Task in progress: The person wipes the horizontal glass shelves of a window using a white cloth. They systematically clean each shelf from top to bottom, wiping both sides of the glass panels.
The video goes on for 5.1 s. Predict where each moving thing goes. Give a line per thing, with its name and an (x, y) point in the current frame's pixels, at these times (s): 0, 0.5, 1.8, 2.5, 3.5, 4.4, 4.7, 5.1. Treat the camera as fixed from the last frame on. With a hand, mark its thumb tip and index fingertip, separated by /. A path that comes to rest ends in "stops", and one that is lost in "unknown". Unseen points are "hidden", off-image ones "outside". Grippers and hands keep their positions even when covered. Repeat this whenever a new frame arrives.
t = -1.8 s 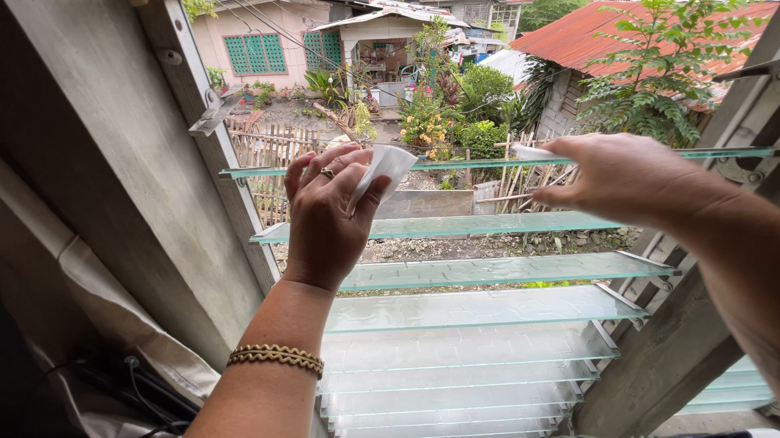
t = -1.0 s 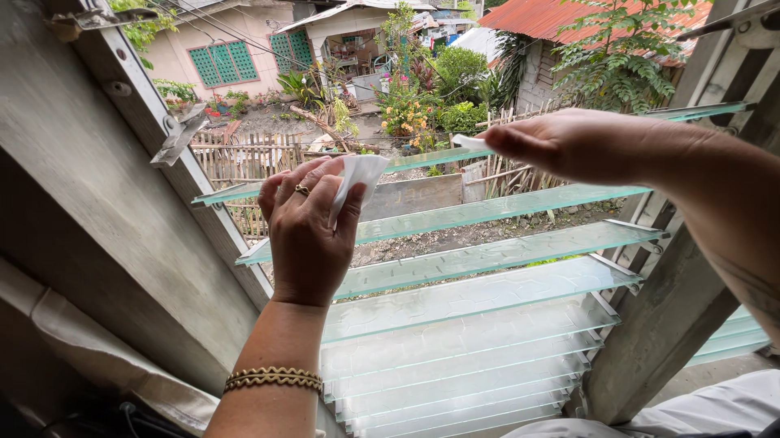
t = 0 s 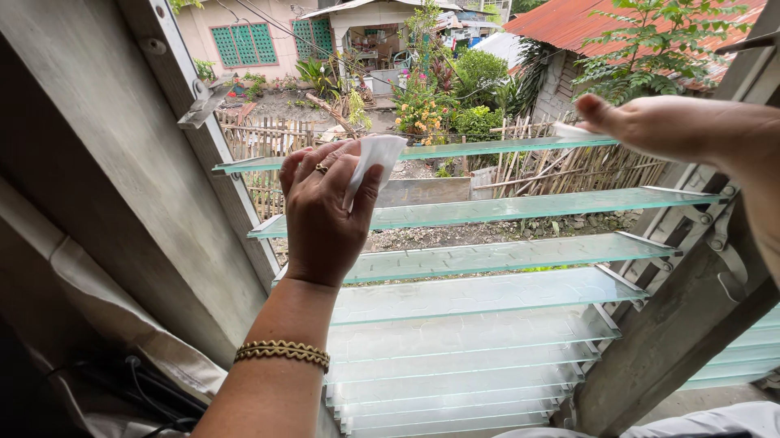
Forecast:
white cloth: (379, 157) (280, 129) (230, 157) (340, 147) (344, 166) (338, 169) (335, 172) (332, 175)
white cloth: (573, 131) (633, 123) hidden (671, 121) (644, 125) (620, 130) (474, 148) (596, 128)
glass louvre slat: (463, 150) (460, 147) (283, 162) (468, 148) (466, 150) (462, 151) (460, 151) (469, 149)
left hand: (377, 170)/(364, 170) (288, 159)/(279, 89) (241, 153)/(227, 144) (328, 150)/(347, 132) (331, 168)/(348, 151) (328, 175)/(345, 140) (326, 181)/(341, 139) (321, 179)/(331, 130)
right hand: (593, 113)/(598, 131) (611, 109)/(616, 121) (297, 209)/(259, 161) (668, 169)/(669, 126) (627, 153)/(637, 114) (607, 180)/(611, 125) (487, 217)/(487, 138) (581, 185)/(605, 133)

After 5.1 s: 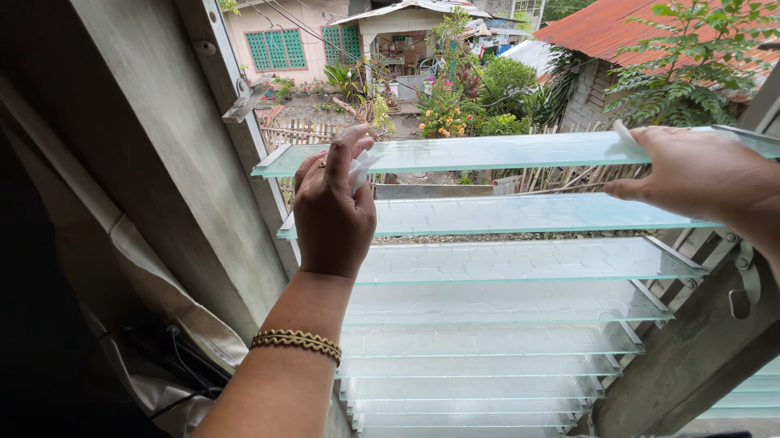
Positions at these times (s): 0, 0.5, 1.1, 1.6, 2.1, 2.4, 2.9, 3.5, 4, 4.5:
white cloth: (361, 170) (362, 170) (357, 168) (310, 176) (305, 178) (304, 180) (356, 139) (369, 164) stops
white cloth: (626, 136) (539, 144) (388, 151) (327, 147) (462, 145) (537, 143) (654, 141) (675, 134) (673, 136) (693, 143)
glass louvre slat: (494, 152) (499, 152) (513, 153) (598, 152) (593, 149) (571, 149) (500, 158) stops
left hand: (350, 174)/(362, 127) (352, 170)/(363, 130) (347, 176)/(353, 125) (298, 185)/(291, 133) (297, 181)/(279, 128) (293, 179)/(278, 123) (353, 163)/(346, 105) (356, 167)/(370, 132) (361, 173)/(369, 142) (364, 170)/(373, 144)
right hand: (607, 193)/(636, 142) (543, 202)/(553, 139) (408, 211)/(401, 143) (355, 212)/(339, 149) (335, 210)/(299, 171) (316, 210)/(285, 159) (657, 198)/(664, 133) (663, 196)/(687, 123) (679, 153)/(698, 140) (685, 141)/(695, 149)

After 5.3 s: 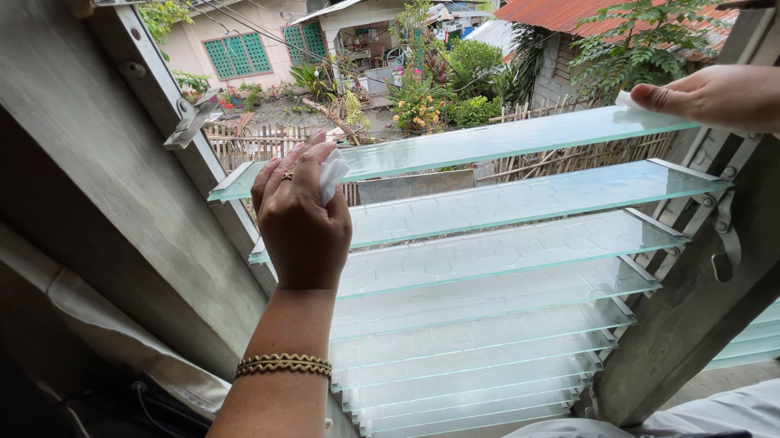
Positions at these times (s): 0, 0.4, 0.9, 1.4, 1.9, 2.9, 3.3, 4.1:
white cloth: (629, 103) (630, 115) (612, 116) (572, 111) (587, 109) (508, 130) (451, 137) (368, 150)
glass louvre slat: (463, 147) (464, 146) (462, 148) (462, 145) (465, 144) (463, 145) (429, 151) (530, 127)
right hand: (639, 105)/(657, 113) (646, 115)/(657, 125) (631, 116)/(637, 125) (584, 112)/(597, 118) (593, 108)/(610, 121) (505, 188)/(518, 118) (468, 201)/(456, 124) (392, 220)/(380, 138)

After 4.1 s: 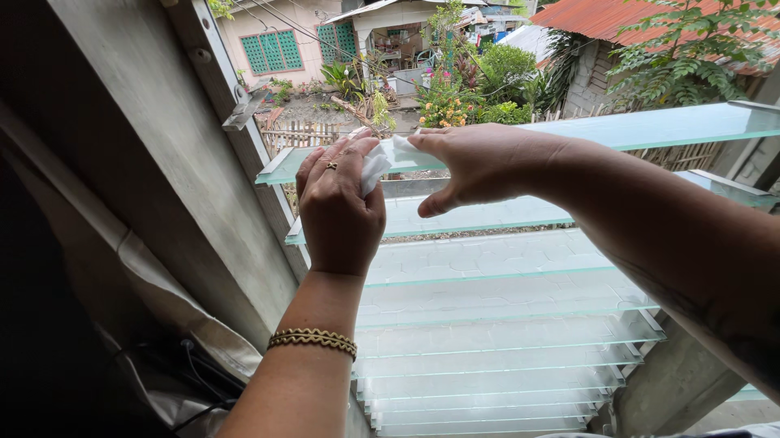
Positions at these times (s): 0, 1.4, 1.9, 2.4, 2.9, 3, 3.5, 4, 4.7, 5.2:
white cloth: (374, 168) (372, 169) (376, 170) (375, 171) (379, 169) (377, 172) (377, 171) (376, 170) (318, 186) (309, 185)
white cloth: (407, 146) (389, 143) (676, 116) (410, 147) (634, 109) (575, 115) (397, 149) (431, 138) (465, 138) (539, 129)
glass louvre slat: (573, 131) (574, 132) (508, 144) (563, 136) (505, 144) (496, 146) (627, 130) (408, 152) (430, 152) (523, 138)
left hand: (368, 173)/(373, 141) (369, 171)/(370, 138) (370, 172)/(377, 139) (369, 174)/(373, 137) (367, 176)/(377, 138) (369, 175)/(376, 142) (372, 175)/(371, 143) (377, 175)/(375, 140) (311, 191)/(309, 151) (330, 187)/(291, 147)
right hand: (426, 215)/(419, 136) (412, 218)/(384, 136) (667, 180)/(690, 111) (422, 213)/(410, 135) (628, 122)/(650, 123) (572, 129)/(582, 122) (397, 205)/(388, 142) (431, 161)/(439, 132) (476, 199)/(471, 130) (326, 221)/(299, 163)

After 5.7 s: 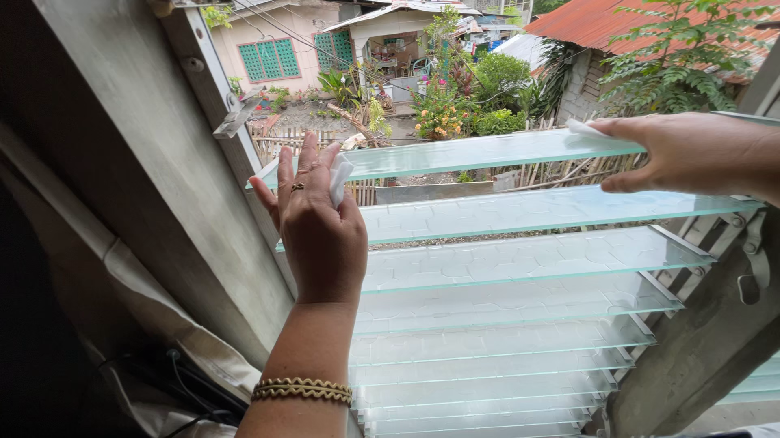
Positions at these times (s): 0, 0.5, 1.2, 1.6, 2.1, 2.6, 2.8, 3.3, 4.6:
white cloth: (340, 176) (414, 175) (414, 178) (413, 179) (415, 186) (418, 188) stops
white cloth: (584, 130) (692, 127) (663, 119) (705, 122) (750, 106) (713, 81) (717, 110) (680, 110) (587, 117)
left hand: (339, 191)/(336, 146) (404, 181)/(411, 146) (404, 179)/(412, 150) (405, 181)/(413, 152) stops
right hand: (607, 192)/(601, 128) (694, 191)/(708, 120) (673, 118)/(696, 127) (721, 133)/(720, 129) (777, 83)/(761, 86) (737, 94)/(729, 80) (741, 109)/(729, 107) (695, 119)/(702, 123) (589, 121)/(602, 128)

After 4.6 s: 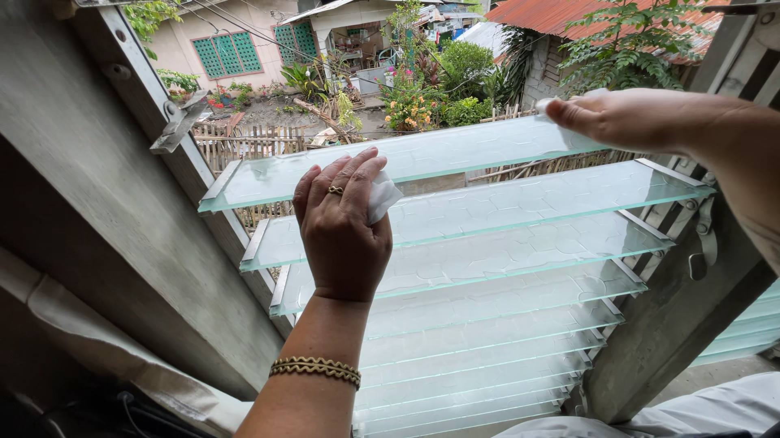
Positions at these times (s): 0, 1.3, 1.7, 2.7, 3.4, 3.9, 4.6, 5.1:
white cloth: (384, 195) (381, 195) (381, 196) (384, 197) (382, 196) (291, 198) (318, 185) (381, 185)
white cloth: (551, 107) (598, 98) (666, 107) (573, 108) (629, 97) (317, 160) (396, 150) (646, 112)
glass louvre slat: (469, 147) (467, 146) (462, 145) (464, 147) (466, 143) (508, 139) (522, 138) (476, 144)
left hand: (370, 189)/(380, 158) (371, 188)/(379, 159) (371, 190)/(381, 160) (370, 189)/(382, 162) (366, 192)/(378, 161) (288, 205)/(286, 158) (309, 193)/(322, 156) (363, 191)/(389, 154)
right hand: (553, 111)/(566, 117) (612, 102)/(624, 111) (689, 120)/(699, 116) (575, 114)/(601, 113) (635, 106)/(645, 98) (341, 222)/(336, 151) (433, 210)/(401, 149) (665, 132)/(645, 106)

